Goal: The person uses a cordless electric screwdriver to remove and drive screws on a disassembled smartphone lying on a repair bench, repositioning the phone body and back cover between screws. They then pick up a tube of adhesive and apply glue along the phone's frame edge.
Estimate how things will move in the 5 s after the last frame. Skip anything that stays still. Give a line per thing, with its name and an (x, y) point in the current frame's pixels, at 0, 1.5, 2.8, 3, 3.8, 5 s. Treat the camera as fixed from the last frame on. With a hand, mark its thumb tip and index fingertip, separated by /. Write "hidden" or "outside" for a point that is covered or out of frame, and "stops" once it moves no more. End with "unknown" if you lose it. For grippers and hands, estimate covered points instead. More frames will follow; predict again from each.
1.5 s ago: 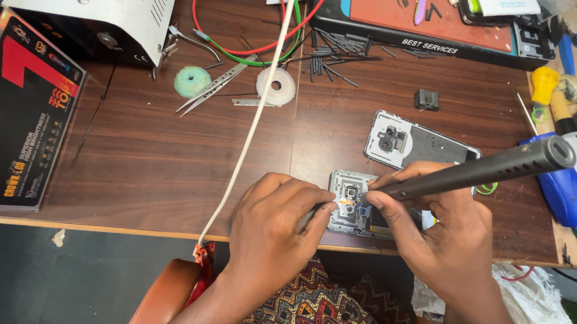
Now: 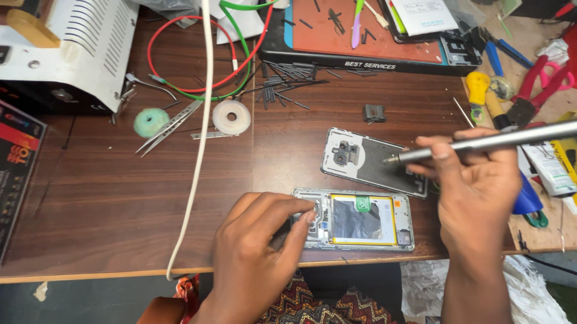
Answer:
silver pen-style electric screwdriver: (491, 142) (441, 190) (433, 196) (432, 195) (430, 198) (380, 214)
left hand: (308, 215)/(306, 207) (331, 228)/(325, 221) (332, 240)/(325, 230) (330, 241)/(326, 231) (329, 243)/(326, 231) (277, 261)/(269, 196)
right hand: (441, 144)/(460, 134) (416, 193)/(425, 185) (415, 199)/(420, 191) (411, 200)/(416, 193) (412, 203)/(417, 195) (321, 225)/(339, 206)

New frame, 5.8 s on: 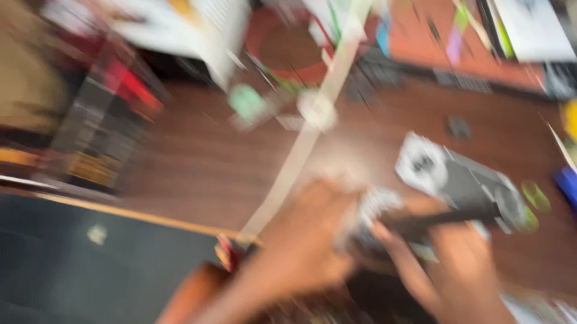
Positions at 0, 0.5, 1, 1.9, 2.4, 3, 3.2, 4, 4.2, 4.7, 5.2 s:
silver pen-style electric screwdriver: (446, 217) hidden hidden outside (569, 202) (573, 224) (565, 221) (512, 210) (490, 208) (450, 190) (449, 192)

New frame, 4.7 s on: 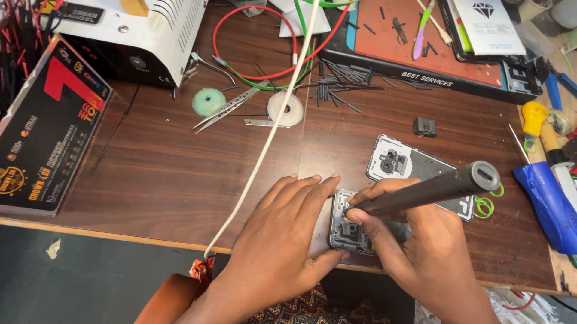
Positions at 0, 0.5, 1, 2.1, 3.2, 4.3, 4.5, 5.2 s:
silver pen-style electric screwdriver: (422, 193) (421, 195) (406, 201) outside (486, 206) (463, 170) (459, 170) (429, 165)
left hand: (340, 259)/(332, 176) (345, 259)/(338, 175) (353, 257)/(352, 172) (363, 229)/(354, 179) (366, 224)/(360, 215) (353, 224)/(343, 184) (359, 234)/(345, 177) (360, 258)/(347, 168)
right hand: (354, 219)/(370, 198) (357, 219)/(371, 199) (372, 221)/(387, 202) (518, 152)/(540, 141) (441, 205)/(455, 195) (392, 182)/(412, 169) (386, 184)/(404, 170) (368, 187)/(387, 165)

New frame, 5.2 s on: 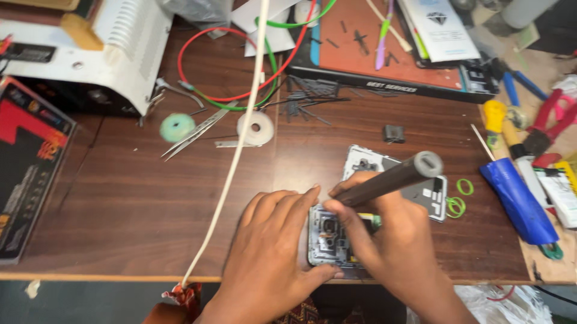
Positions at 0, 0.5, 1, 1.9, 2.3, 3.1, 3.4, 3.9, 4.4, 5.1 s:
silver pen-style electric screwdriver: (386, 182) (478, 165) (539, 158) (490, 203) (479, 204) (444, 214) (442, 213) (442, 209) (442, 199) (481, 221)
left hand: (332, 277)/(312, 189) (353, 277)/(322, 181) (354, 262)/(327, 183) (381, 238)/(374, 219) (370, 234)/(363, 227) (335, 236)/(328, 233) (334, 234)/(326, 232) (341, 237)/(334, 223) (325, 280)/(304, 182) (317, 268)/(308, 195)
right hand: (332, 207)/(347, 184) (392, 187)/(399, 177) (471, 164)/(493, 154) (459, 206)/(461, 197) (446, 206)/(456, 196) (392, 214)/(418, 200) (391, 215)/(415, 202) (393, 212)/(413, 199) (407, 194)/(430, 189) (501, 235)/(480, 234)

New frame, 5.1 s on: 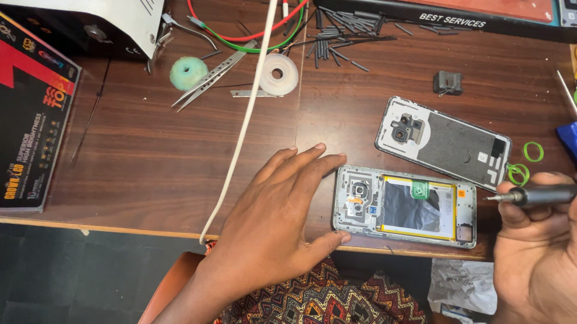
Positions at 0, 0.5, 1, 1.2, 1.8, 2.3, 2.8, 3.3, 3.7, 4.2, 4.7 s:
silver pen-style electric screwdriver: (554, 194) (560, 190) (566, 188) (570, 184) (558, 172) (550, 173) (566, 174) outside outside outside outside
left hand: (343, 239)/(337, 155) (347, 240)/(340, 158) (352, 241)/(346, 160) (353, 241)/(347, 162) (353, 239)/(345, 160) (348, 245)/(340, 231) (347, 220)/(339, 214) (408, 214)/(392, 206) (472, 220)/(459, 206) (502, 238)/(496, 200) (487, 239)/(503, 176)
right hand: outside/(550, 210) outside/(560, 209) outside/(570, 205) outside/(572, 200) (576, 186)/(567, 183) (567, 196)/(559, 190) outside/(568, 185) outside outside outside outside

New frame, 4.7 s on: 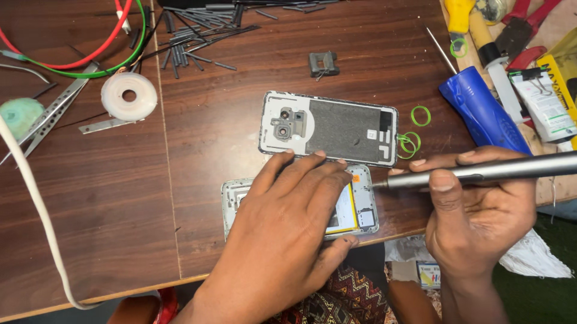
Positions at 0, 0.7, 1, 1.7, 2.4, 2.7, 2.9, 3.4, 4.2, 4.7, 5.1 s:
silver pen-style electric screwdriver: (487, 172) (484, 192) (490, 172) (490, 166) (480, 174) (483, 78) (433, 85) (404, 106) stops
white adhesive tube: (544, 106) (544, 106) (544, 106) (544, 106) (544, 106) (544, 106) (544, 106) (544, 106) outside (400, 285) (338, 314)
left hand: (349, 240)/(345, 170) (346, 243)/(340, 174) (335, 249)/(332, 179) (335, 254)/(328, 185) (337, 261)/(335, 187) (343, 262)/(342, 187) (348, 260)/(346, 181) (346, 235)/(337, 177) (312, 268)/(300, 236) outside outside
right hand: (439, 171)/(464, 165) (402, 191)/(437, 172) (380, 195)/(403, 171) (379, 197)/(405, 168) (380, 202)/(399, 183) (431, 126)/(450, 97) (437, 104)/(462, 80) (532, 80)/(549, 55) outside (411, 290)/(407, 262) outside/(388, 305)

